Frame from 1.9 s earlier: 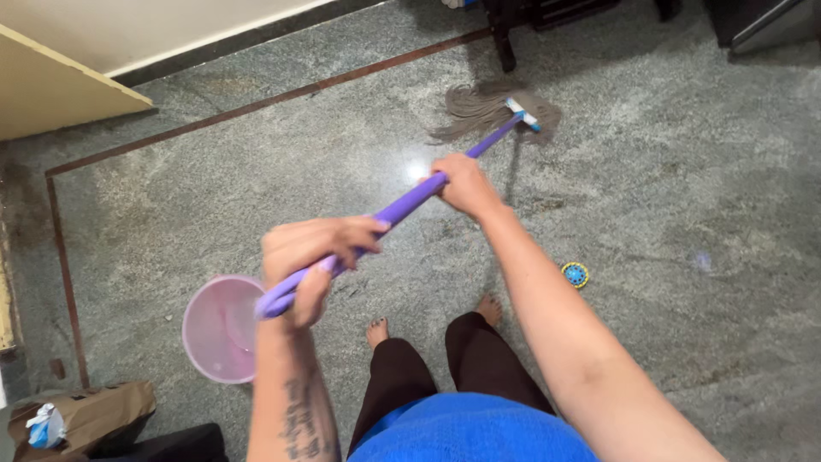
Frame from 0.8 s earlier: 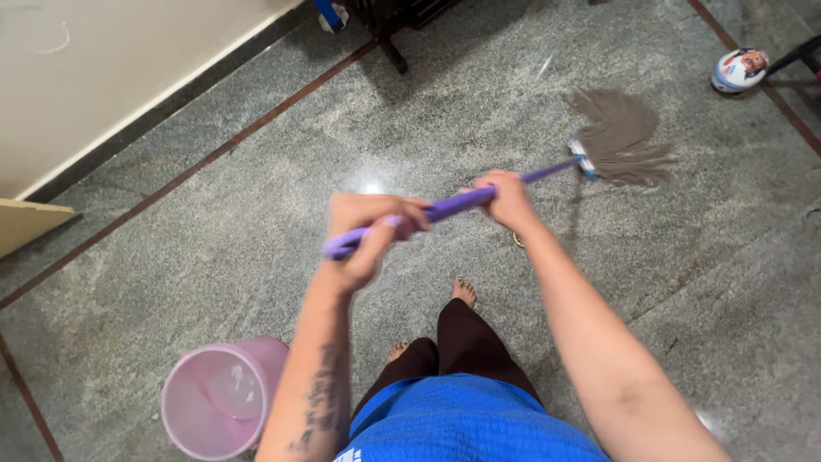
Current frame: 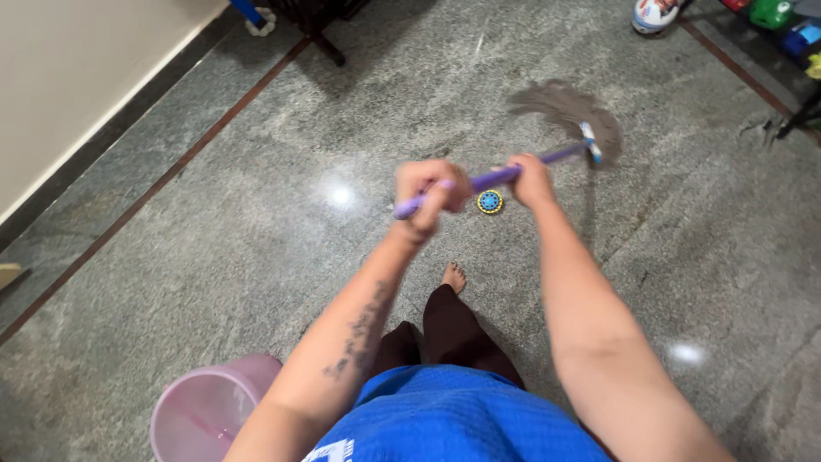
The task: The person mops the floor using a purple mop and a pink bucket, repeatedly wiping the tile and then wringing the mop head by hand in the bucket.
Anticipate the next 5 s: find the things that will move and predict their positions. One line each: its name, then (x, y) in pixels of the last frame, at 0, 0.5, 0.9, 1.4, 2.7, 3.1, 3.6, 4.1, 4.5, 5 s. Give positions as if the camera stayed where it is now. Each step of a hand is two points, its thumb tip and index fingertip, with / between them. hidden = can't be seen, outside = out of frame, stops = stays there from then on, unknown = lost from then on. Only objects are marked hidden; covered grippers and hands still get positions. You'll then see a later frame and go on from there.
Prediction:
purple-handled string mop: (520, 169) (578, 243) (396, 221) (378, 247) (804, 443) (691, 338) (708, 348) outside (690, 458) (484, 346)
left hand: (449, 181)/(448, 198) (525, 235)/(522, 250) (228, 320)/(250, 324) (201, 376)/(220, 374) (815, 436)/(789, 440) (669, 433)/(646, 429) (701, 456)/(667, 444) outside outside outside
right hand: (497, 166)/(507, 168) (546, 229)/(554, 239) (368, 212)/(383, 217) (351, 234)/(356, 229) (725, 384)/(734, 407) (599, 286)/(610, 304) (610, 292)/(620, 302) (723, 458)/outside (629, 390)/(633, 394) (437, 321)/(442, 317)

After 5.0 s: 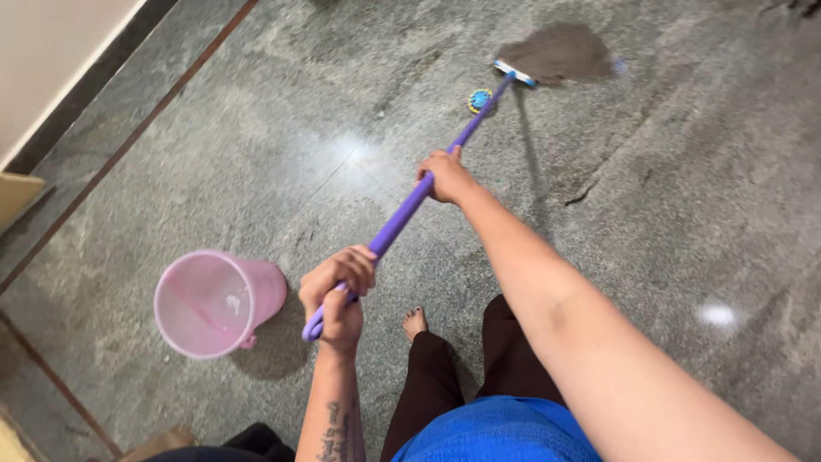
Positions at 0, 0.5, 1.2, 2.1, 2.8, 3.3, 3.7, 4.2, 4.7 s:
purple-handled string mop: (441, 166) (411, 180) (572, 256) (330, 237) (363, 202) (198, 366) (345, 307) (511, 301) (257, 357)
small multicolored toy ball: (480, 101) (480, 101) (480, 101) (412, 125) outside (387, 63) hidden hidden hidden
left hand: (347, 289)/(357, 291) (287, 316)/(298, 318) (482, 269)/(478, 279) (109, 437)/(150, 433) (298, 346)/(306, 344) outside outside (421, 411)/(419, 411) outside
right hand: (413, 186)/(418, 183) (380, 192)/(398, 190) (550, 240)/(561, 254) (338, 241)/(342, 238) (364, 215)/(376, 204) (224, 355)/(250, 338) (342, 279)/(366, 270) (492, 269)/(515, 273) (274, 321)/(303, 309)

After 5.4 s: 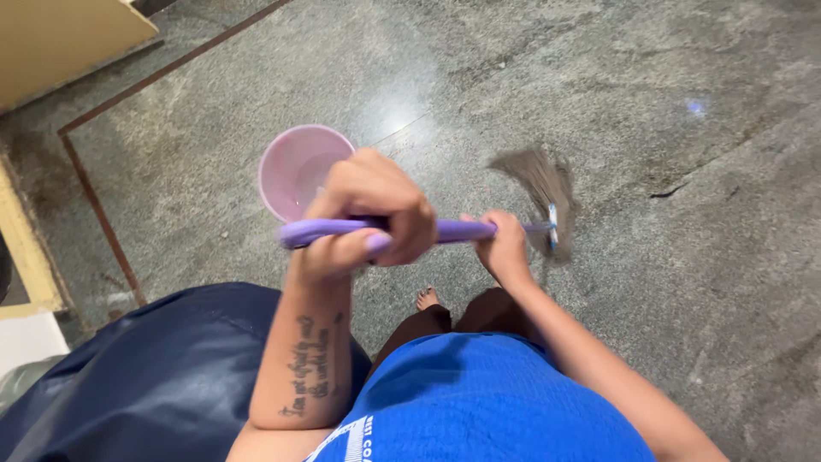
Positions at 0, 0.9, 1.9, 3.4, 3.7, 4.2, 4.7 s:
purple-handled string mop: (495, 230) (397, 5) (584, 150) (647, 100) (622, 21) outside (782, 136)
left hand: (379, 237)/(375, 250) outside (526, 86)/(512, 109) (603, 20)/(584, 51) outside outside (760, 61)/(738, 92)
right hand: (465, 220)/(485, 235) (351, 53)/(376, 67) (561, 164)/(576, 169) (603, 139)/(609, 146) (581, 60)/(578, 73) (547, 37)/(543, 29) (732, 154)/(733, 160)

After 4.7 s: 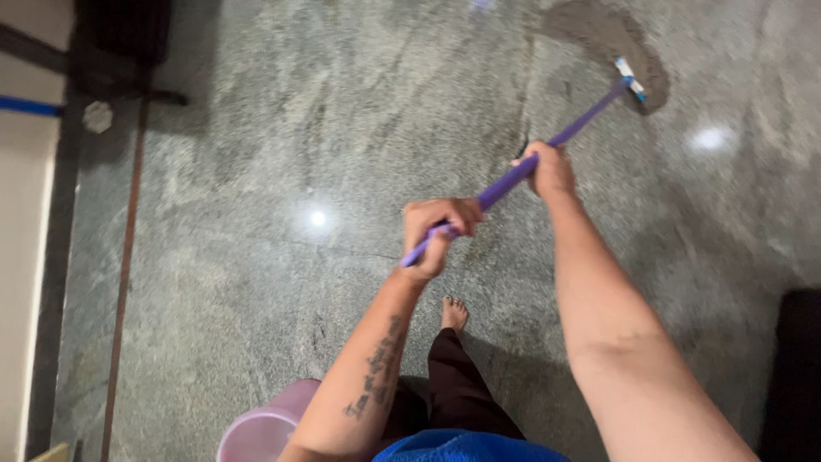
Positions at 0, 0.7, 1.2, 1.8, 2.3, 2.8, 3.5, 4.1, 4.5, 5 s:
purple-handled string mop: (543, 154) (616, 294) (409, 246) (500, 231) (591, 359) (376, 401) (442, 427) (458, 404) (290, 423) (503, 345)
left hand: (449, 220)/(465, 235) (533, 321)/(537, 329) (258, 378)/(302, 366) (378, 292)/(402, 299) (512, 382)/(515, 388) outside outside outside outside outside
right hand: (530, 142)/(535, 142) (576, 269)/(601, 284) (403, 212)/(411, 225) (490, 215)/(488, 215) (567, 323)/(585, 315) (375, 349)/(387, 343) (432, 361)/(436, 361) (442, 339)/(448, 348) (301, 363)/(300, 361) (488, 281)/(485, 298)

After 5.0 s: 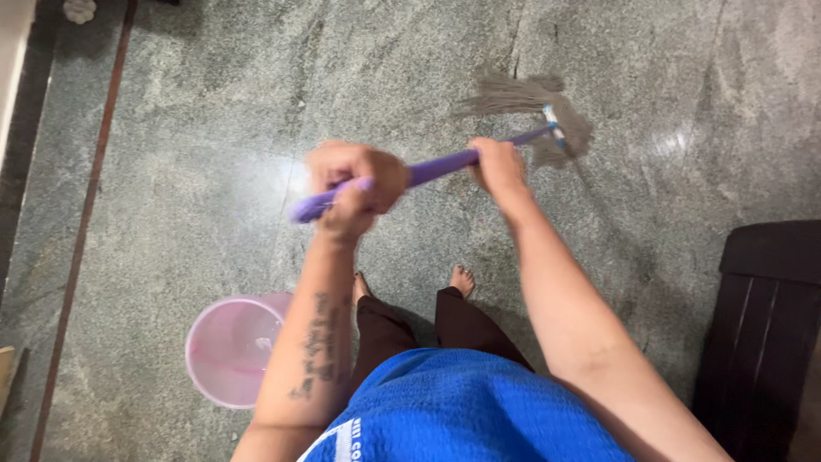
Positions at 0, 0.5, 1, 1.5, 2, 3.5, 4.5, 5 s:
purple-handled string mop: (488, 153) (635, 219) (496, 169) (321, 249) (316, 183) (34, 399) (47, 410) (112, 348)
left hand: (363, 179)/(363, 201) (605, 244)/(592, 247) (449, 270)/(446, 268) (289, 393)/(261, 409) (344, 184)/(313, 155) (174, 409)/(175, 410) (130, 440)/(128, 436) (33, 313)/(20, 307)
right hand: (473, 150)/(469, 167) (595, 204)/(611, 210) (476, 171)/(488, 169) (338, 220)/(334, 200) (278, 178)/(280, 166) outside outside/(18, 395) (160, 365)/(171, 369)

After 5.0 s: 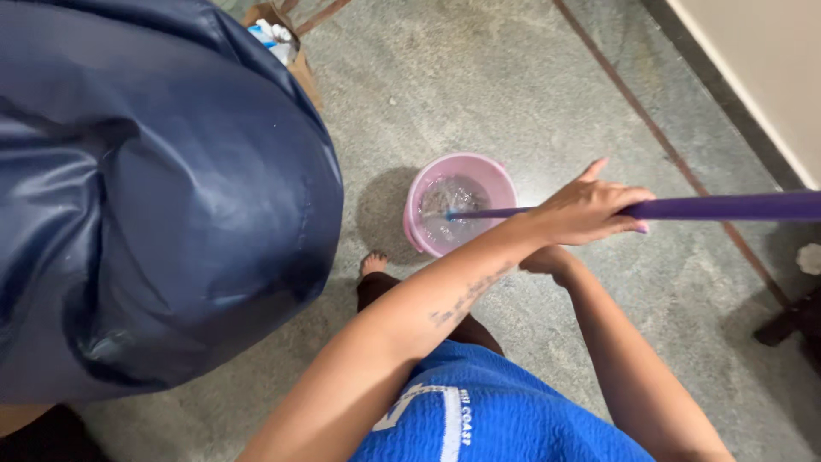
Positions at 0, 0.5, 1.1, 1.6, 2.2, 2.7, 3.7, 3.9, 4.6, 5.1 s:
purple-handled string mop: (564, 210) (544, 290) (471, 297) (478, 299) (444, 311) (461, 268) (453, 281) (433, 286) (420, 294) (404, 304)
left hand: (651, 231)/(661, 206) (522, 225)/(516, 211) (436, 251)/(435, 255) (472, 267)/(474, 280) (443, 253)/(442, 258) (470, 287)/(470, 280) (468, 228)/(470, 236) (463, 238)/(460, 235) (460, 244)/(461, 225) (454, 272)/(447, 248)
right hand: (517, 212)/(504, 204) (526, 287)/(530, 292) (457, 261)/(454, 271) (489, 314)/(476, 324) (462, 285)/(441, 284) (466, 228)/(441, 215) (474, 234)/(458, 227) (458, 229)/(447, 226) (457, 237)/(443, 232) (465, 242)/(448, 240)

